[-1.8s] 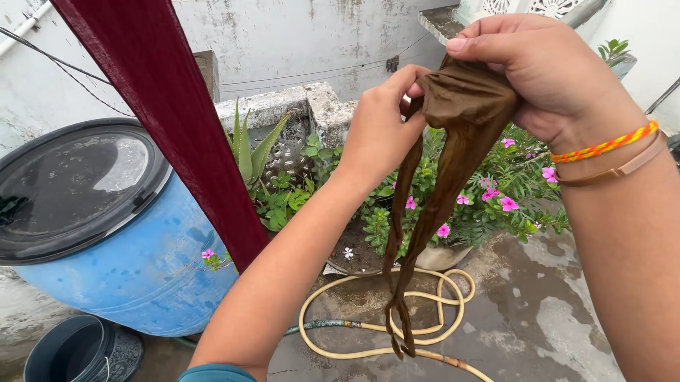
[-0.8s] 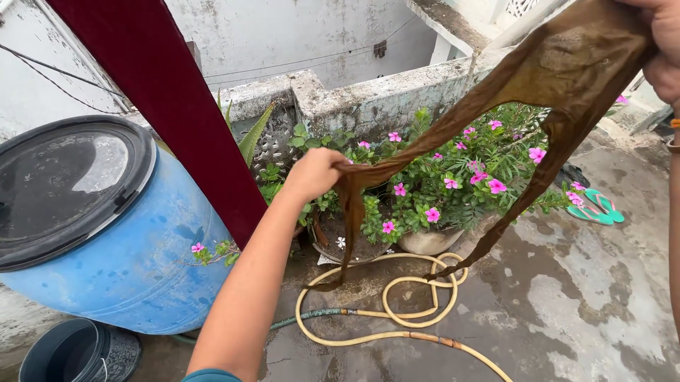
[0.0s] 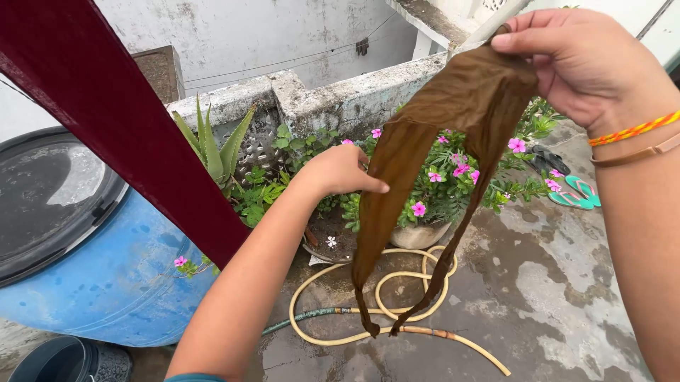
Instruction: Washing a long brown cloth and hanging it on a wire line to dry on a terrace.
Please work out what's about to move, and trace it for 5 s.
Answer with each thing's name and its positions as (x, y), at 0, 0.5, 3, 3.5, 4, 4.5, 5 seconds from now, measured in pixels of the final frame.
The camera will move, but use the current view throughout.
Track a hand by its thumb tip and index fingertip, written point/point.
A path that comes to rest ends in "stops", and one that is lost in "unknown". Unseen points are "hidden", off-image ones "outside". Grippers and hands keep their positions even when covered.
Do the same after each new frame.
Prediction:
long brown cloth: (457, 101) (466, 114) (538, 115) (494, 124) (466, 136) (457, 127) (449, 125)
left hand: (382, 190)/(366, 167) (446, 61)/(457, 76) (322, 208)/(322, 208) (286, 224)/(284, 211) (440, 116)/(441, 122) (440, 83)/(433, 94) (397, 102)/(396, 109)
right hand: (504, 37)/(505, 34) (512, 79)/(501, 59) (569, 81)/(560, 78) (535, 82)/(533, 69) (472, 69)/(465, 59) (472, 110)/(457, 112) (478, 136)/(475, 124)

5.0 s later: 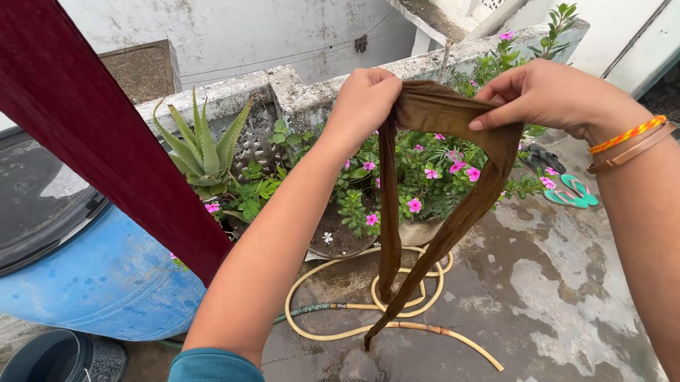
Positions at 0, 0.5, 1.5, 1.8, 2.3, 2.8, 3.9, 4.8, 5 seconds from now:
long brown cloth: (446, 115) (405, 116) (373, 124) (352, 107) (373, 157) (429, 104) outside outside hidden
left hand: (395, 91)/(393, 98) outside/(370, 22) outside/(265, 7) (250, 24)/(261, 40) (292, 76)/(288, 84) (295, 43)/(294, 74) (337, 43)/(328, 49) unknown
right hand: (474, 125)/(472, 114) (465, 176)/(458, 171) (471, 206)/(467, 203) (471, 168)/(462, 160) (516, 139)/(506, 131) (576, 80)/(566, 87) outside unknown

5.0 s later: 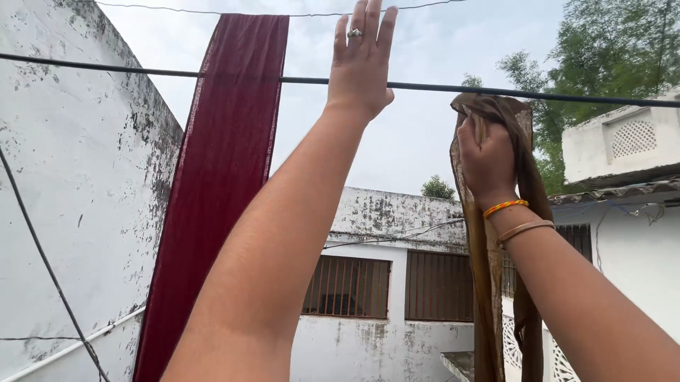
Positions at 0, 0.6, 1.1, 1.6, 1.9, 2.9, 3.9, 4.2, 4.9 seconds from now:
long brown cloth: (499, 191) (484, 176) (450, 190) (445, 189) (460, 180) (467, 199) (465, 214) (465, 221) (481, 224)
left hand: (379, 82)/(389, 4) (381, 101)/(373, 98) (437, 109)/(453, 34) unknown
right hand: (463, 119)/(464, 114) (417, 82)/(438, 84) (417, 82)/(431, 91) (422, 90)/(433, 96) (423, 88)/(431, 103) (432, 82)/(433, 86) (427, 95)/(422, 91) (430, 82)/(431, 85) (474, 41)/(465, 45)

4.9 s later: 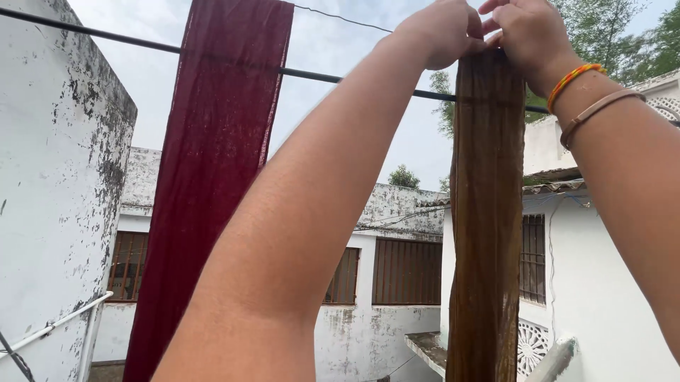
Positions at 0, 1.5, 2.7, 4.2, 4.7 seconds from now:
long brown cloth: (487, 223) (421, 327) outside outside outside
left hand: (485, 37)/(472, 33) (402, 381)/(393, 366) outside outside outside
right hand: (497, 9)/(483, 14) (452, 340)/(462, 291) outside outside outside

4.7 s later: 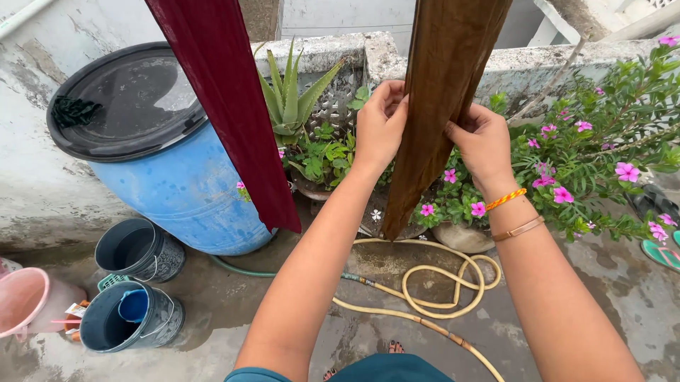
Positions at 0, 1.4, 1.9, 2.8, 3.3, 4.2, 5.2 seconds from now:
long brown cloth: (441, 85) (399, 152) (423, 162) (427, 143) (421, 147) (451, 96) (466, 19)
left hand: (405, 95)/(407, 92) (367, 190)/(365, 189) (375, 233)/(373, 226) (370, 249)/(369, 247) (361, 255)/(361, 260) (373, 189)/(375, 190) (436, 135)/(442, 119)
right hand: (442, 120)/(441, 111) (400, 203)/(401, 193) (402, 244)/(405, 237) (409, 254)/(412, 253) (408, 256)/(410, 264) (455, 217)/(462, 214) (537, 29)/(474, 28)

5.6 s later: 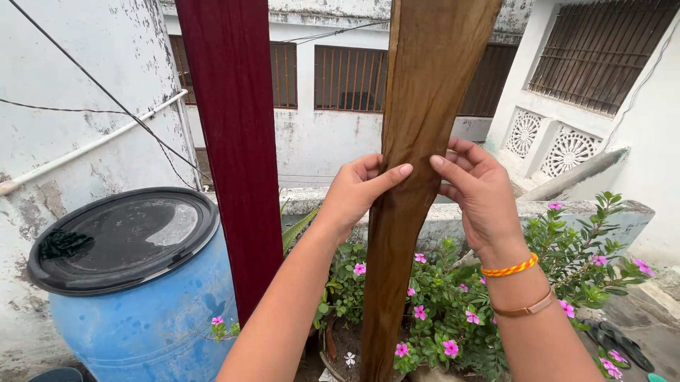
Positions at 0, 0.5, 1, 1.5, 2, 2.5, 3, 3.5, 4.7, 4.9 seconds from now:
long brown cloth: (414, 159) (426, 105) (413, 19) outside outside outside outside outside (408, 14) (389, 52)
left hand: (401, 170)/(402, 163) (428, 74)/(407, 76) outside outside outside outside outside outside outside (347, 21)/(347, 21)
right hand: (450, 155)/(441, 141) (478, 55)/(474, 47) outside outside outside outside outside outside outside outside

